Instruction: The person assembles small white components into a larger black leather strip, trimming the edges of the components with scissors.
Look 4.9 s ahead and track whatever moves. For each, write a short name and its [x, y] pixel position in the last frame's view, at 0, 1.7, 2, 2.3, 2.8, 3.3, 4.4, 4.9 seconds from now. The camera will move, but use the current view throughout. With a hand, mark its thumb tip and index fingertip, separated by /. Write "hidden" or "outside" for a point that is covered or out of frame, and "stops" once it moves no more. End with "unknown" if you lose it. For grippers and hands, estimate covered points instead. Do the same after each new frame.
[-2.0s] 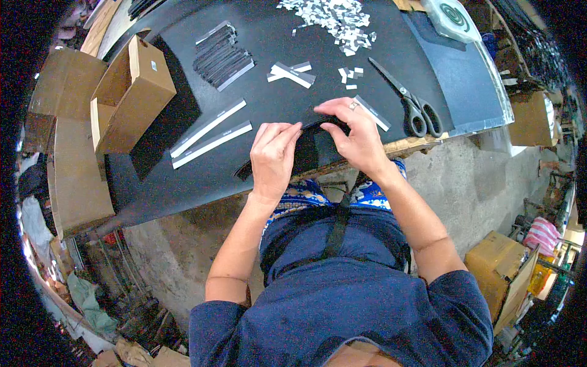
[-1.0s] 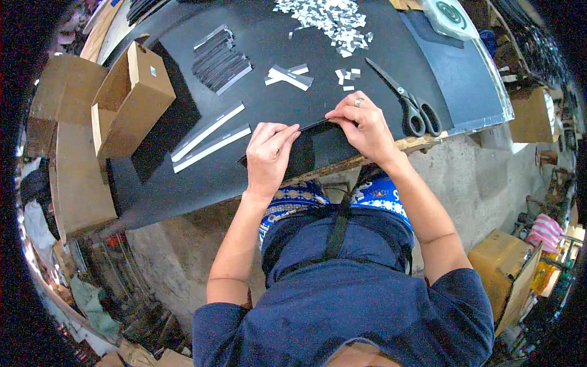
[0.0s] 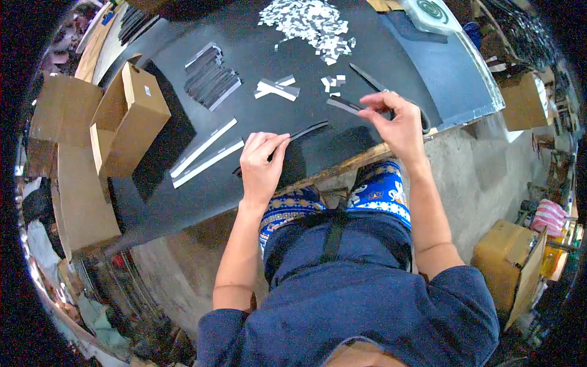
short black and white strip: [349, 106] [310, 130] [310, 130] [310, 129] hidden hidden hidden hidden
right hand: [363, 112]/[365, 103] [311, 135]/[315, 131] [312, 134]/[315, 130] [311, 133]/[312, 128] [307, 138]/[308, 136] [309, 139]/[313, 138] [320, 142]/[317, 138] [321, 138]/[314, 132]

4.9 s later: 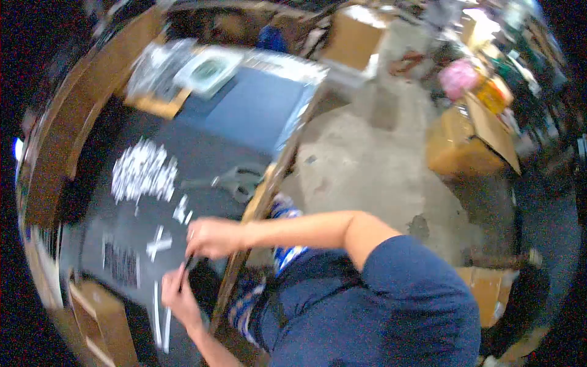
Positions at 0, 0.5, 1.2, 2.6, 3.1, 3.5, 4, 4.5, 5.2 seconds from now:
black-handled scissors: [225, 183] [225, 183] [225, 183] [222, 189] [217, 236] [213, 236] [215, 233] [221, 228] [183, 207]
long black and white strip: [183, 271] [186, 271] [192, 262] [182, 262] [183, 264] [184, 265] [186, 263] [189, 260] [190, 266]
short black and white strip: hidden [191, 258] [195, 253] [179, 242] [182, 244] [183, 245] [186, 244] stops
left hand: [184, 275]/[181, 265] [189, 272]/[186, 265] [193, 256]/[193, 252] [177, 245]/[183, 245] [177, 243]/[184, 244] [179, 244]/[185, 244] [182, 242]/[188, 242] [185, 240]/[190, 239] [186, 255]/[183, 249]
right hand: [199, 257]/[191, 257] [192, 247]/[181, 237] [196, 249]/[184, 237] [237, 200]/[229, 183] [222, 256]/[218, 233] [220, 257]/[216, 235] [222, 252]/[217, 231] [228, 246]/[222, 226] [186, 230]/[181, 207]

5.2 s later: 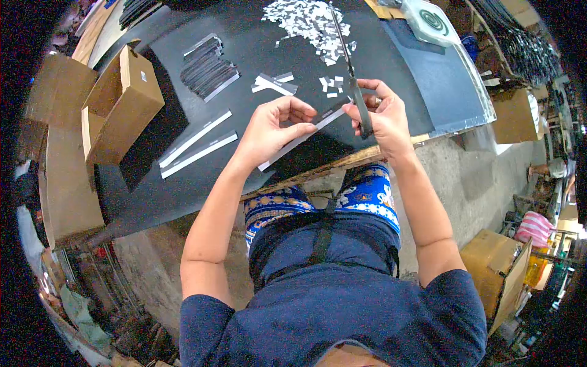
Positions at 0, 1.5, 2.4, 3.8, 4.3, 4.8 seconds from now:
black-handled scissors: [354, 87] [343, 168] [341, 165] [391, 158] [394, 98] [395, 97]
long black and white strip: [303, 135] [291, 144] [291, 146] [266, 144] [272, 157] [266, 163]
short black and white strip: [328, 117] [316, 106] [316, 108] [290, 106] [298, 127] [298, 135]
left hand: [312, 123]/[314, 115] [293, 145]/[304, 125] [297, 144]/[307, 125] [273, 140]/[282, 122] [277, 157]/[287, 142] [278, 161]/[288, 146]
right hand: [344, 107]/[353, 85] [355, 202]/[353, 176] [350, 196]/[348, 172] [385, 175]/[385, 147] [404, 109]/[405, 99] [308, 130]/[308, 123]

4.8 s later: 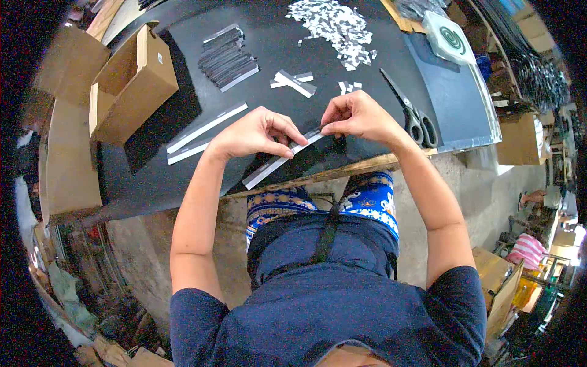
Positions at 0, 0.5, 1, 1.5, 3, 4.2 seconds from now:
long black and white strip: [280, 160] [263, 168] [266, 163] [291, 160] [317, 146] [313, 150]
short black and white strip: [314, 136] [309, 101] [310, 79] [347, 126] [342, 130] [326, 144]
short black and white strip piece: hidden [304, 102] [292, 90] stops
left hand: [293, 159]/[304, 145] [282, 151]/[285, 139] [283, 144]/[289, 125] [311, 139]/[326, 86] [294, 153]/[297, 144] [294, 151]/[296, 144]
right hand: [324, 132]/[324, 125] [323, 98]/[326, 99] [323, 83]/[323, 78] [328, 132]/[328, 123] [349, 146]/[346, 140] [344, 142]/[343, 136]

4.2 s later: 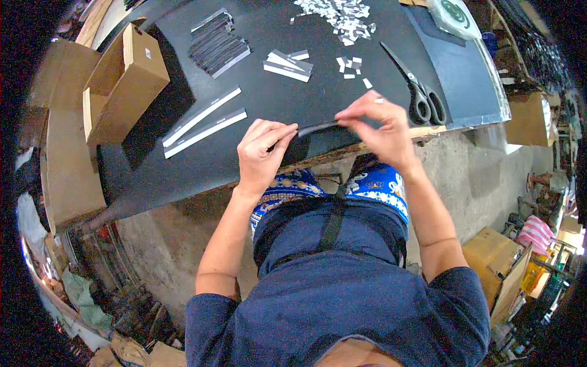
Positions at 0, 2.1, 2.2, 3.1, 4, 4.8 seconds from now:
long black and white strip: [312, 131] [304, 130] [304, 130] [311, 126] [333, 132] [332, 95]
short black and white strip: [326, 125] [311, 126] [311, 126] [315, 124] [337, 130] [334, 93]
right hand: [345, 121]/[343, 115] [327, 130]/[329, 128] [327, 130]/[329, 127] [326, 128]/[322, 122] [344, 139]/[339, 119] [426, 112]/[432, 92]

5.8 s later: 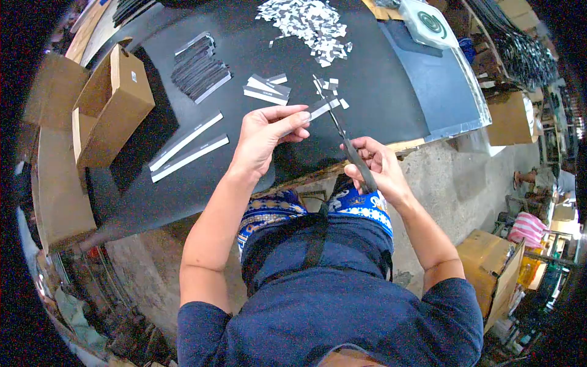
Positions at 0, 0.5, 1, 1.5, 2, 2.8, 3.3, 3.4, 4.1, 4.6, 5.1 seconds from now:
black-handled scissors: [347, 143] [347, 140] [349, 140] [350, 140] [350, 141] [376, 113] [357, 124] [356, 129] [349, 169] stops
long black and white strip: [312, 113] [316, 115] [318, 114] [319, 115] [318, 114] [334, 117] [323, 123] [321, 132] [303, 161] [302, 162] [305, 156]
short black and white strip: [315, 110] [318, 112] [319, 112] [320, 112] [320, 112] [336, 119] [325, 127] [322, 136] [301, 164] [300, 165] [303, 158]
left hand: [304, 115]/[305, 110] [306, 116]/[307, 111] [310, 116]/[310, 111] [311, 117]/[311, 112] [310, 116]/[311, 111] [329, 123]/[326, 113] [315, 109]/[321, 104] [316, 112]/[322, 110] [316, 145]/[315, 149] [318, 147]/[315, 151] [321, 143]/[322, 146]
right hand: [342, 171]/[345, 149] [344, 167]/[346, 147] [346, 167]/[347, 146] [345, 166]/[346, 145] [346, 167]/[348, 143] [355, 130]/[367, 109] [336, 142]/[351, 122] [339, 148]/[352, 126] [345, 198]/[347, 178] stops

